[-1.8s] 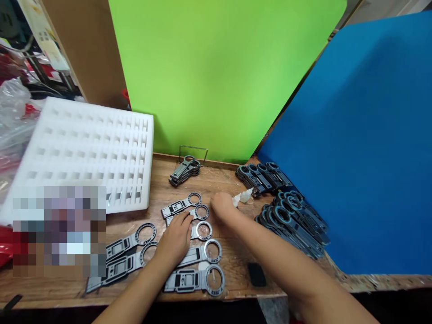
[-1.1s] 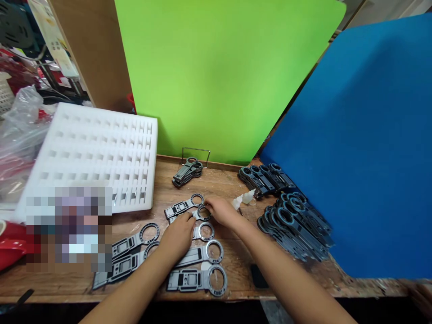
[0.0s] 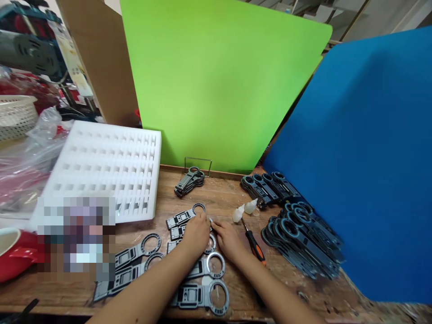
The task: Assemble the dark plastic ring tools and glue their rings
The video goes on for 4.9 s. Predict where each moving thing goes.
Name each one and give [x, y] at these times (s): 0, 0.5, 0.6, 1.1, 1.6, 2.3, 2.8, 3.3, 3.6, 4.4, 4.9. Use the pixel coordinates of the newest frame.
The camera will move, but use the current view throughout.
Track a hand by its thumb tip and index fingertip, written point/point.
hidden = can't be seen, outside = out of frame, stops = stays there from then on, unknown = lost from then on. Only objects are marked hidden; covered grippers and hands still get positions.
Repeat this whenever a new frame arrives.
thin metal ring: hidden hidden hidden hidden [143, 213] [200, 209] stops
thin metal ring: hidden hidden hidden hidden hidden hidden hidden hidden hidden [136, 215] [154, 267]
left hand: [205, 225]/[208, 223] [198, 231]/[204, 221] [177, 228]/[181, 220] [131, 206]/[127, 206] [136, 208]/[136, 213] [189, 218]/[190, 216] [194, 216]/[196, 216] [194, 216]/[201, 212] [176, 211]/[178, 205] [124, 219]/[129, 217] [137, 273]/[139, 262]
right hand: [218, 231]/[209, 223] [220, 232]/[212, 223] [220, 232]/[212, 224] [220, 231]/[212, 226] [218, 229]/[209, 223] [203, 203]/[200, 203] [203, 205]/[199, 206] [209, 214]/[202, 212] [211, 213]/[206, 206] [206, 212]/[200, 207] [161, 244]/[156, 247]

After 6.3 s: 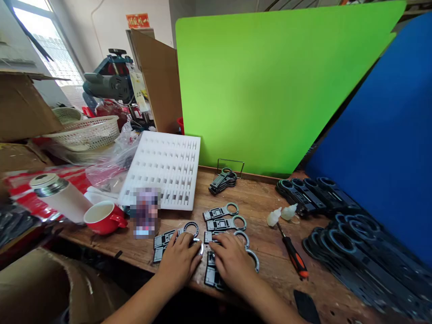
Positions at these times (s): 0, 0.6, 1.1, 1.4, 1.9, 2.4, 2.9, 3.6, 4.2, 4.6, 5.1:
thin metal ring: hidden hidden hidden hidden [184, 201] [191, 227] stops
left hand: [200, 254]/[203, 241] [187, 198]/[182, 200] [188, 198]/[183, 196] [189, 198]/[184, 196] [183, 199]/[182, 202] [184, 222]/[186, 219] [178, 236]/[180, 236] [179, 236]/[184, 234] [178, 240]/[191, 231] [170, 232]/[175, 223] [190, 264]/[193, 253]
right hand: [217, 254]/[209, 244] [256, 260]/[248, 254] [253, 263]/[246, 256] [252, 264]/[244, 257] [213, 239]/[205, 234] [193, 218]/[188, 217] [192, 222]/[190, 224] [193, 224]/[194, 225] [198, 237]/[195, 232] [224, 233]/[215, 225] [283, 262]/[275, 251]

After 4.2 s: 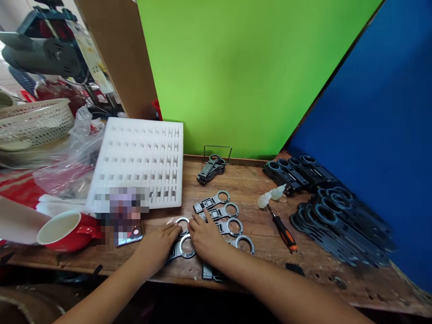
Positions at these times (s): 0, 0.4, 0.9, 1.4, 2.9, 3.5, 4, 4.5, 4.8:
grey plastic ring tool: [212, 272] [212, 272] [212, 272] [234, 284] [222, 210] [216, 194] [228, 176] [224, 178] [224, 178]
grey ring tool with smooth handle: [235, 244] [235, 244] [235, 244] [235, 244] [243, 252] [243, 251] [242, 252] [242, 253] [239, 256]
left hand: [168, 240]/[182, 228] [158, 235]/[163, 223] [185, 265]/[187, 251] [219, 289]/[233, 269] [216, 219]/[219, 206] [211, 203]/[213, 189] [224, 185]/[223, 174] [202, 212]/[199, 208] [166, 278]/[171, 255]
right hand: [190, 233]/[187, 227] [217, 225]/[208, 218] [277, 242]/[268, 232] [275, 243]/[266, 234] [258, 247]/[252, 248] [257, 247]/[252, 248] [257, 247]/[252, 247] [256, 248]/[250, 246] [254, 250]/[249, 247]

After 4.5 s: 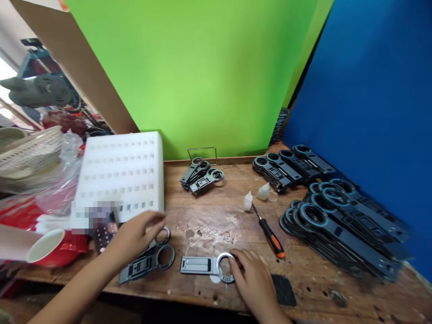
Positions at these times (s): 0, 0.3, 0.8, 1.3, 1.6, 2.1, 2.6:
dark plastic ring tool: [147, 264] [151, 267] [146, 246] [159, 226] [199, 177] [209, 175] [208, 171]
dark plastic ring tool: [155, 239] [155, 239] [142, 251] [157, 230] [200, 180] [209, 177] [208, 174]
thin metal ring: [165, 257] [166, 255] [160, 237] [174, 214] hidden hidden hidden
left hand: [167, 224]/[168, 219] [137, 293]/[146, 268] [131, 262]/[141, 246] [155, 237]/[159, 216] [195, 187]/[195, 173] [210, 186]/[206, 170] [210, 181]/[206, 167]

